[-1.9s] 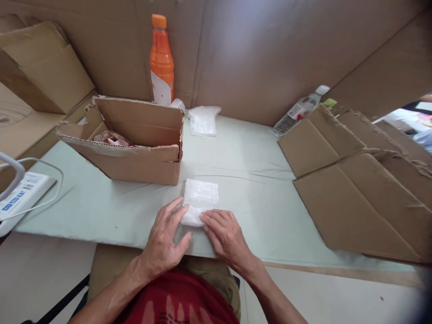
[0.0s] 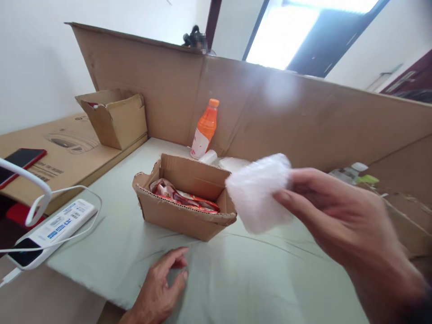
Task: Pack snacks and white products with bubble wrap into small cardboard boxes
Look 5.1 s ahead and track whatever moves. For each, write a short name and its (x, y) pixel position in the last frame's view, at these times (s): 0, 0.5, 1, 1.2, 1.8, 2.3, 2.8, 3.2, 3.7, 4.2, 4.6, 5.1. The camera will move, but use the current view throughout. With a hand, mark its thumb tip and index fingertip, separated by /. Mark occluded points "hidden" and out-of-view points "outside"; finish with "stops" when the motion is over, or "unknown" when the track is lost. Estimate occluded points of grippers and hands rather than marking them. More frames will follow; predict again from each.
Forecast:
small cardboard box with red snack packs: (186, 200) (186, 200) (186, 200) (186, 200) (183, 201) (244, 249) (238, 238) (322, 234) (339, 224) (336, 219) stops
folded white bubble wrap piece: (260, 193) (188, 193) (183, 191) (182, 193) (192, 192) (251, 239) (257, 240) (339, 231) (358, 225) (361, 220) hidden hidden
left hand: (182, 270)/(188, 252) (181, 272)/(191, 262) unknown
right hand: (273, 190)/(270, 189) (196, 186)/(193, 189) (190, 196)/(190, 199) (191, 194)/(192, 197) (219, 233)/(219, 211) (282, 323)/(281, 293) (273, 319)/(306, 261) (330, 275)/(381, 269) (325, 274)/(340, 262) (317, 273)/(308, 260) (266, 255)/(263, 239) (179, 239)/(176, 217)

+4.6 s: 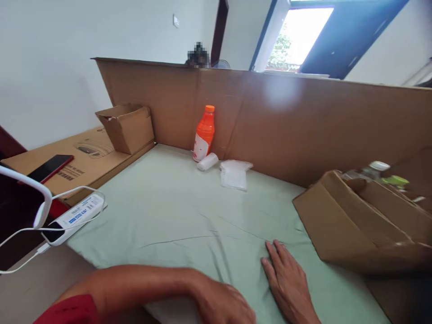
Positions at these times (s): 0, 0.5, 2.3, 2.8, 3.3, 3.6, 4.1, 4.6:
small cardboard box with white and blue snack packs: (128, 128) (128, 128) (183, 199) (185, 194) (182, 189) (180, 189) (181, 187) (188, 188)
folded white bubble wrap piece: (208, 162) (208, 162) (208, 162) (209, 162) (244, 199) (248, 221) (255, 242) (251, 242)
left hand: outside (147, 126)/(144, 116) (164, 219)/(155, 207) (166, 217)/(156, 209) (165, 215)/(157, 205) (165, 215)/(156, 205) (166, 215)/(157, 205) (167, 214)/(161, 204)
right hand: (264, 258)/(262, 242) (175, 233)/(174, 214) unknown

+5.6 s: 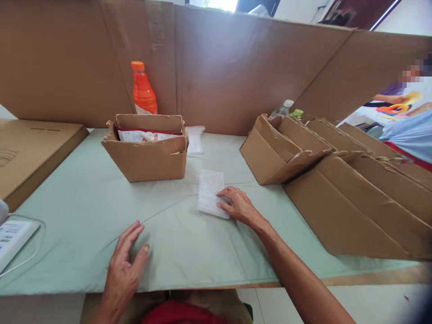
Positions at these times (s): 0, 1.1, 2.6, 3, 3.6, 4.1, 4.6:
folded white bubble wrap piece: (213, 193) (210, 213) (196, 231) (186, 240) (195, 213) (146, 131) (133, 140)
left hand: (144, 244)/(142, 229) (195, 231)/(197, 211) (185, 237)/(183, 217) (183, 246)/(172, 215) (150, 191)/(145, 165) (127, 162)/(132, 144) (122, 155)/(109, 130)
right hand: (220, 203)/(216, 198) (233, 243)/(229, 238) (208, 247)/(200, 238) (203, 248)/(197, 241) (204, 218)/(203, 219) (161, 135)/(161, 136) (160, 134)/(157, 132)

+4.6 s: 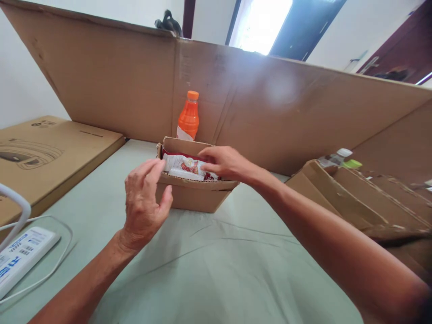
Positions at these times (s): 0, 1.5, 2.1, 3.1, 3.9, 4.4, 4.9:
small cardboard box with white and blue snack packs: (194, 177) (272, 278) outside outside stops
folded white bubble wrap piece: (184, 174) (263, 273) hidden hidden hidden hidden hidden
left hand: (166, 186)/(165, 161) (213, 281)/(202, 244) outside outside outside outside outside/(233, 323)
right hand: (205, 167)/(201, 162) outside/(343, 308) outside outside outside unknown

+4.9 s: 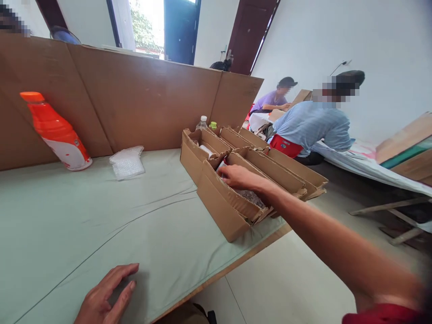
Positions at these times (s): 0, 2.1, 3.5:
folded white bubble wrap piece: hidden (189, 236) (161, 244)
folded white bubble wrap piece: hidden (258, 146) (163, 239)
left hand: (132, 281)/(136, 268) (187, 235)/(189, 230) (163, 234)/(159, 238)
right hand: (225, 176)/(222, 175) (270, 143)/(265, 148) (260, 144)/(265, 150)

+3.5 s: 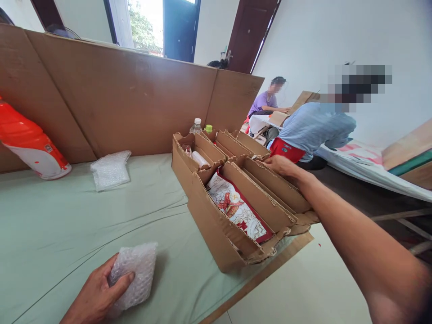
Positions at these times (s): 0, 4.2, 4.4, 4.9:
folded white bubble wrap piece: (200, 159) hidden (197, 156) (202, 148)
folded white bubble wrap piece: (134, 277) (96, 269) (62, 240) hidden
folded white bubble wrap piece: (136, 270) (96, 262) (62, 236) hidden
left hand: (136, 265)/(133, 267) (90, 281)/(92, 262) (60, 234)/(62, 223) (72, 188)/(51, 176)
right hand: (259, 150)/(265, 157) (160, 149)/(155, 145) (199, 150)/(199, 153) (203, 145)/(203, 146)

